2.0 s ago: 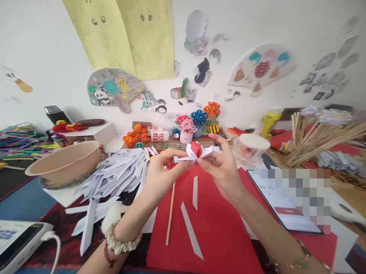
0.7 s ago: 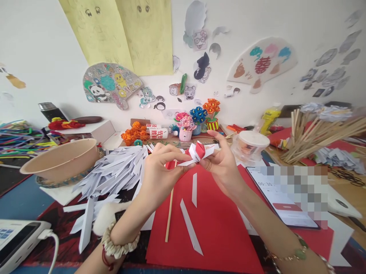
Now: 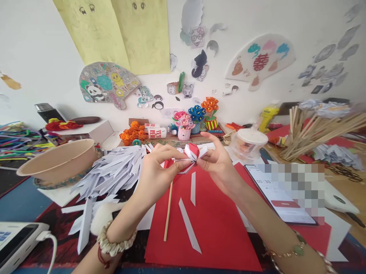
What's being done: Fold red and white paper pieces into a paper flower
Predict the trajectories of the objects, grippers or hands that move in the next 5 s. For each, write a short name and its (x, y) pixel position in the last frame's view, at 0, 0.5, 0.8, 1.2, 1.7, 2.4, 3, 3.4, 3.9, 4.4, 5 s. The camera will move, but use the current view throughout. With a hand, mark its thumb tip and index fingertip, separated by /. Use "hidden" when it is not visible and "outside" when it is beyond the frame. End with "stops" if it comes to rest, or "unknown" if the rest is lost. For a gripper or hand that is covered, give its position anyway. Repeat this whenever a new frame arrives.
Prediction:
red and white folded paper flower: (194, 156) (193, 158) (194, 156) (192, 155) (193, 157) (193, 151) (196, 148) (195, 151) (195, 153) (195, 155) (194, 159)
left hand: (189, 160)/(190, 164) (192, 160)/(190, 169) (192, 160)/(191, 166) (192, 158)/(189, 164) (191, 160)/(190, 162) (183, 158)/(180, 162) (187, 157)/(186, 158) (185, 154)/(186, 158) (184, 154)/(186, 161) (186, 156)/(189, 159) (193, 157)/(188, 161)
right hand: (195, 159)/(202, 135) (195, 160)/(198, 137) (196, 158)/(200, 137) (195, 155)/(204, 136) (196, 157)/(199, 138) (195, 155)/(208, 135) (198, 155)/(213, 137) (198, 154)/(210, 138) (197, 156)/(204, 139) (197, 158)/(201, 139) (196, 160)/(200, 140)

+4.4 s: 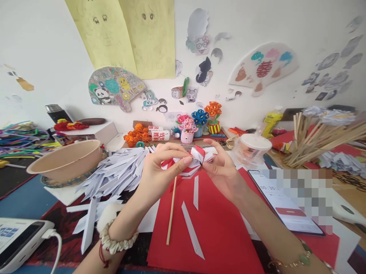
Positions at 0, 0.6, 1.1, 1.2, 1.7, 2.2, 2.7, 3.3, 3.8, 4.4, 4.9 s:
red and white folded paper flower: (200, 158) (198, 162) (199, 162) (198, 163) (198, 164) (197, 165) (197, 163) (198, 169) (196, 163) (195, 159) (194, 157)
left hand: (192, 159)/(194, 162) (198, 160)/(193, 164) (194, 164)/(193, 169) (195, 164)/(194, 170) (193, 168)/(193, 170) (196, 168)/(194, 173) (195, 165)/(191, 170) (203, 169)/(190, 180) (197, 169)/(194, 168) (195, 162)/(191, 169) (194, 165)/(193, 172)
right hand: (202, 161)/(206, 143) (201, 163)/(204, 143) (203, 162)/(205, 143) (202, 163)/(204, 143) (202, 166)/(204, 143) (201, 166)/(200, 144) (202, 164)/(202, 143) (206, 177)/(197, 144) (203, 160)/(201, 146) (200, 161)/(207, 143) (196, 163)/(210, 146)

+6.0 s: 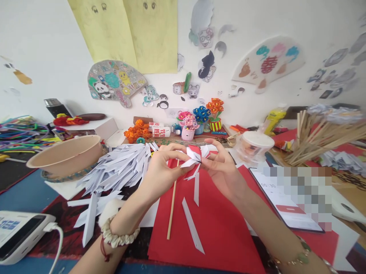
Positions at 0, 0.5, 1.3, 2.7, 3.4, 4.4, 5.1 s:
red and white folded paper flower: (196, 157) (189, 159) (193, 160) (195, 166) (198, 165) (199, 166) (201, 164)
left hand: (195, 163)/(196, 164) (185, 162)/(186, 166) (187, 161)/(186, 163) (193, 163)/(190, 170) (194, 161)/(192, 170) (202, 163)/(194, 176) (205, 168)/(198, 170)
right hand: (201, 158)/(207, 142) (188, 168)/(188, 153) (190, 168)/(198, 139) (197, 169)/(198, 138) (200, 165)/(203, 135) (200, 164)/(201, 137) (204, 162)/(198, 138)

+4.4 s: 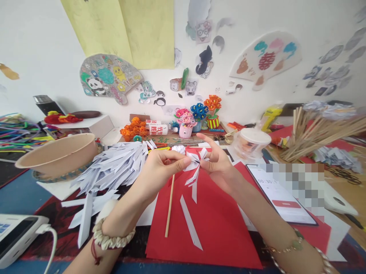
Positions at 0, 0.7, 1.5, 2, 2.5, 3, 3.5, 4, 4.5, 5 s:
left hand: (199, 161)/(191, 174) (203, 166)/(195, 168) (192, 161)/(190, 163) (193, 166)/(191, 169) (195, 161)/(194, 164) (197, 159)/(192, 164) (200, 161)/(196, 162) (197, 163)/(195, 169) (198, 161)/(196, 165) (203, 165)/(196, 167)
right hand: (197, 161)/(198, 135) (202, 160)/(196, 136) (200, 159)/(203, 131) (199, 163)/(204, 130) (202, 157)/(202, 130) (200, 156)/(199, 133) (200, 156)/(205, 131) (201, 157)/(202, 133) (203, 157)/(203, 131) (199, 160)/(204, 130)

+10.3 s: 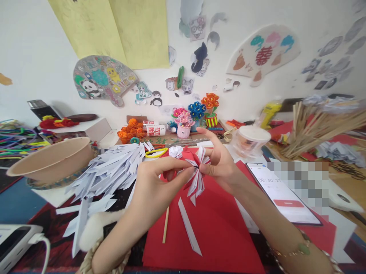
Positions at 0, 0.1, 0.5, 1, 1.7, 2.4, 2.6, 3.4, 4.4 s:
red and white folded paper flower: (197, 169) (197, 169) (198, 171) (197, 171) (192, 162) (191, 160) (191, 160) (189, 164) (191, 154)
left hand: (191, 169)/(193, 174) (191, 169)/(193, 175) (196, 171)/(192, 174) (197, 169)/(192, 173) (189, 159)/(186, 169) (194, 165)/(186, 171) (193, 163)/(185, 170) (189, 161)/(186, 176) (185, 159)/(184, 164)
right hand: (197, 166)/(198, 130) (197, 167)/(197, 130) (197, 168)/(196, 131) (198, 167)/(196, 132) (193, 162)/(198, 132) (196, 164)/(199, 131) (194, 164)/(197, 133) (191, 170)/(191, 137) (191, 159)/(204, 139)

